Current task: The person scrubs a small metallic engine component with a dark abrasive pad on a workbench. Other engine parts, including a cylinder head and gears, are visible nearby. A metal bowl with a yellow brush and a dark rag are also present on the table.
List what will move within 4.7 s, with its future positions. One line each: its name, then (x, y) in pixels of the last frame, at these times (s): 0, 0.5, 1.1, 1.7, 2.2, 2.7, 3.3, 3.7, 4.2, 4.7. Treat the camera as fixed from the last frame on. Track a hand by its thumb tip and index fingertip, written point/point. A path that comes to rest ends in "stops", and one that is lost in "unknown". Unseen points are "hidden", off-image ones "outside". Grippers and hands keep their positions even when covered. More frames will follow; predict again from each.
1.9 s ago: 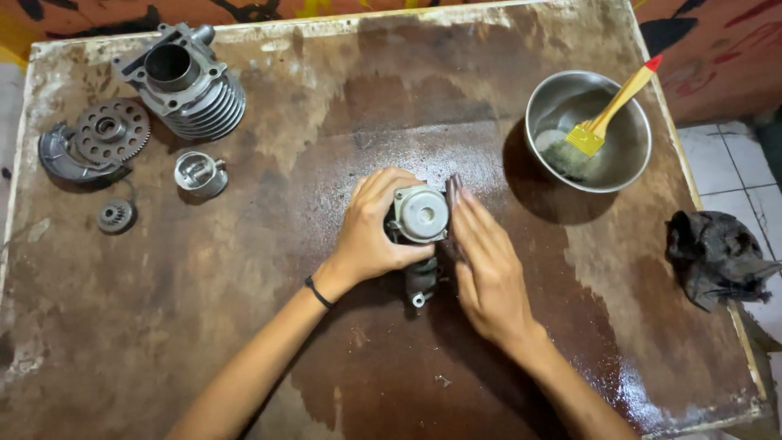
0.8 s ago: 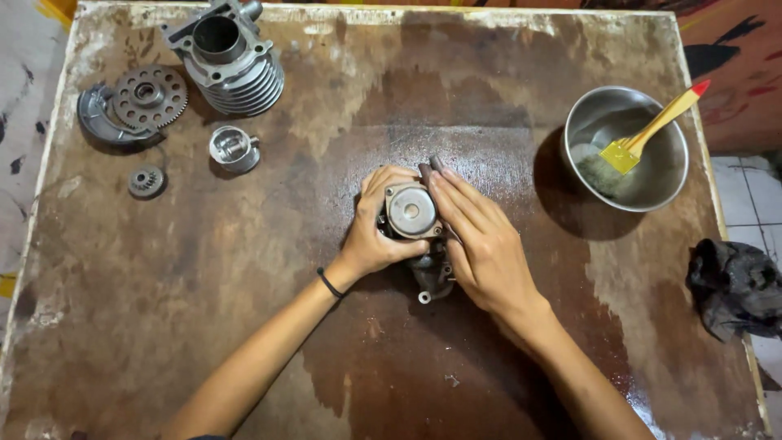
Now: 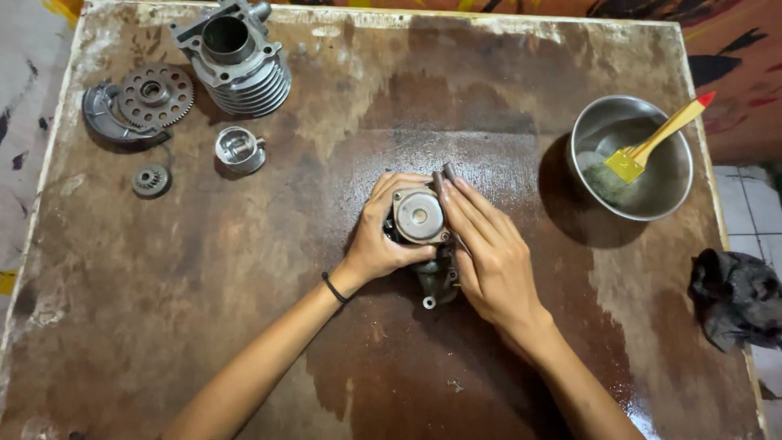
dark abrasive pad: (444, 180) (445, 187) (450, 191) (418, 202) (416, 209) (421, 210) (420, 196) (459, 184) (465, 199) (459, 183)
right hand: (462, 246)/(447, 193) (467, 252)/(448, 202) (467, 262)/(450, 208) (440, 256)/(410, 221) (437, 266)/(402, 236) (424, 281)/(400, 243) (422, 251)/(408, 214) (440, 248)/(448, 197) (446, 256)/(451, 214) (445, 237)/(448, 193)

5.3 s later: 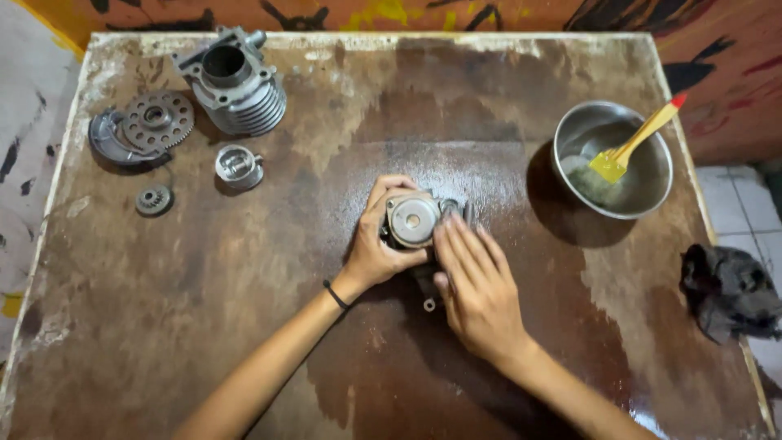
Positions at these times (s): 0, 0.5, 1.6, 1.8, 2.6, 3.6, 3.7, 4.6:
small metal carburetor: (419, 236) (420, 238) (420, 233) (422, 234) (420, 234) (428, 228) (432, 228) (459, 241)
dark abrasive pad: (455, 213) (438, 183) (457, 201) (461, 205) (462, 222) (474, 220) (481, 222) (502, 243)
left hand: (433, 252)/(425, 202) (435, 253)/(424, 201) (434, 246)/(425, 199) (437, 249)/(428, 198) (436, 246)/(426, 202) (448, 237)/(426, 201) (450, 233)/(429, 200) (454, 300)/(485, 195)
right hand: (436, 272)/(441, 229) (437, 230)/(430, 190) (441, 254)/(444, 211) (443, 259)/(449, 217) (436, 269)/(446, 231) (444, 266)/(454, 227) (448, 266)/(460, 228) (476, 285)/(483, 246)

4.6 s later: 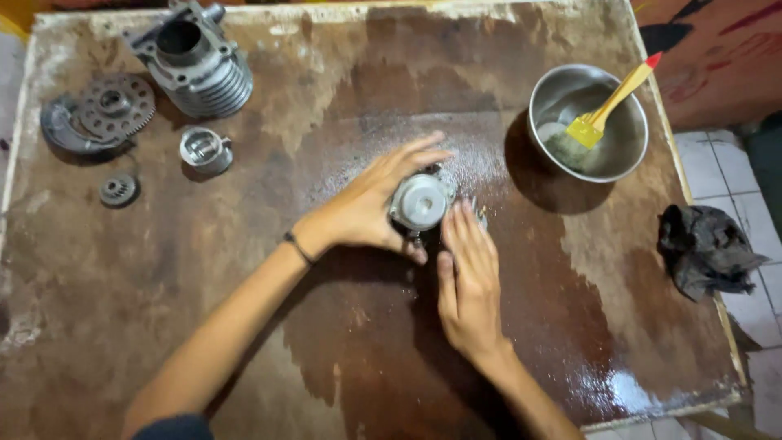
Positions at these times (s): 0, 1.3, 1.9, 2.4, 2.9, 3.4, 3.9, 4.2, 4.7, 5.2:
small metal carburetor: (425, 209) (435, 203) (430, 202) (422, 200) (424, 198) (426, 195) (422, 195) (423, 191) (413, 197) (450, 212)
dark abrasive pad: (468, 209) (465, 202) (424, 186) (428, 169) (418, 176) (407, 181) (403, 183) (405, 175) (404, 181) (462, 171)
left hand: (424, 268)/(449, 160) (439, 246)/(452, 158) (429, 237)/(445, 156) (436, 244)/(434, 169) (440, 241)/(437, 173) (432, 240)/(426, 143) (427, 245)/(429, 157) (428, 237)/(424, 152) (423, 243)/(426, 153) (458, 250)/(451, 144)
right hand: (444, 253)/(450, 213) (455, 248)/(456, 210) (416, 244)/(405, 206) (432, 218)/(418, 185) (423, 224)/(406, 196) (419, 242)/(397, 213) (417, 245)/(395, 216) (420, 237)/(401, 207) (424, 237)/(402, 202) (485, 215)/(464, 183)

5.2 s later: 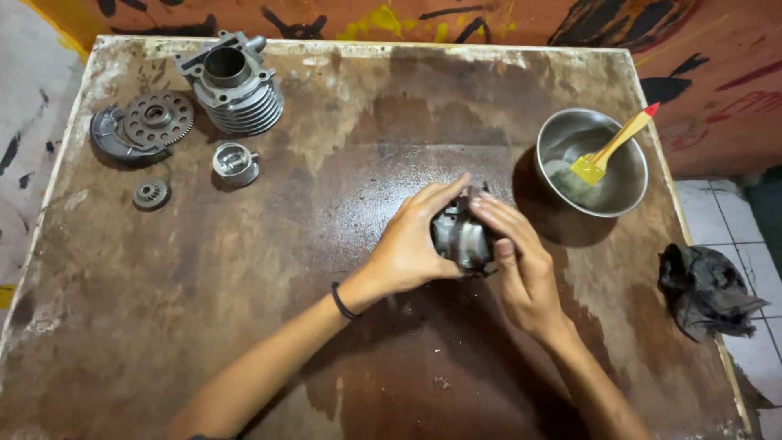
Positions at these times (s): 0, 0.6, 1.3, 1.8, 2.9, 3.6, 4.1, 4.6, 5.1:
small metal carburetor: (463, 235) (479, 223) (471, 227) (463, 225) (453, 215) (450, 216) (447, 218) (451, 215) (443, 217)
dark abrasive pad: (477, 197) (505, 210) (504, 191) (518, 218) (503, 231) (502, 211) (472, 224) (474, 223) (480, 198)
left hand: (468, 271)/(467, 172) (480, 248)/(501, 175) (462, 253)/(465, 197) (445, 264)/(468, 212) (453, 252)/(450, 202) (439, 252)/(449, 201) (444, 249)/(444, 203) (429, 250)/(445, 202) (439, 246)/(445, 202)
right hand: (497, 238)/(478, 208) (503, 233)/(508, 198) (517, 202)/(507, 182) (496, 257)/(501, 226) (477, 273)/(483, 241) (481, 255)/(485, 218) (471, 252)/(467, 225) (446, 271)/(455, 233) (468, 241)/(465, 210)

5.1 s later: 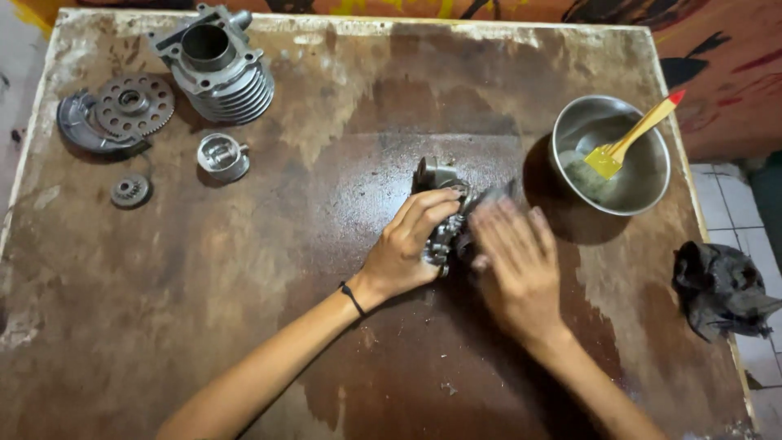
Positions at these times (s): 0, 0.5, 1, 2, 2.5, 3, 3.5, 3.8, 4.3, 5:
dark abrasive pad: (496, 202) (478, 189) (479, 220) (455, 244) (445, 232) (459, 217) (459, 209) (444, 222) (440, 230) (441, 229)
left hand: (450, 251)/(459, 207) (452, 254)/(457, 205) (452, 248)/(458, 205) (458, 256)/(454, 201) (454, 251)/(451, 202) (444, 249)/(450, 203) (452, 249)/(448, 199) (457, 257)/(451, 201) (468, 273)/(454, 204) (464, 255)/(455, 199)
right hand: (482, 248)/(480, 214) (475, 242)/(464, 207) (469, 279)/(461, 241) (451, 298)/(438, 264) (458, 292)/(446, 259) (466, 276)/(450, 239) (467, 272)/(450, 236) (458, 285)/(442, 250) (462, 286)/(445, 249) (465, 281)/(446, 246)

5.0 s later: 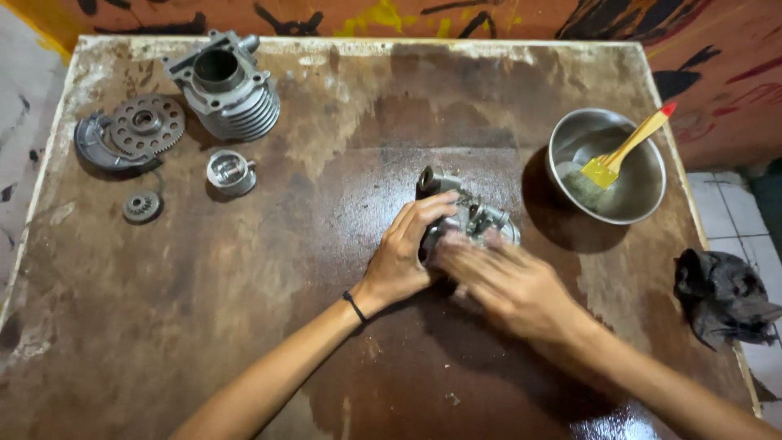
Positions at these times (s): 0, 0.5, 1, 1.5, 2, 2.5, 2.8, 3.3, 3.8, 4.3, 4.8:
small metal carburetor: (463, 221) (463, 225) (465, 225) (465, 229) (461, 227) (458, 234) (465, 232) (460, 232) (474, 238) (453, 232) (427, 244)
dark abrasive pad: (441, 238) (443, 253) (448, 257) (444, 257) (470, 232) (482, 217) (475, 241) (498, 220) (525, 224) (494, 208) (464, 194)
left hand: (464, 264)/(454, 208) (462, 262)/(452, 213) (459, 260)/(452, 211) (462, 262)/(452, 214) (460, 263)/(458, 214) (454, 259)/(454, 213) (455, 258)/(456, 216) (461, 260)/(458, 215) (480, 262)/(465, 211) (471, 235)/(437, 178) (444, 210)/(417, 193)
right hand: (465, 290)/(446, 255) (454, 304)/(442, 267) (458, 304)/(439, 275) (457, 306)/(442, 272) (476, 280)/(468, 243) (494, 265)/(486, 228) (481, 286)/(471, 255) (502, 268)/(493, 236) (521, 277)/(518, 241) (494, 267)/(496, 226) (466, 239)/(464, 203)

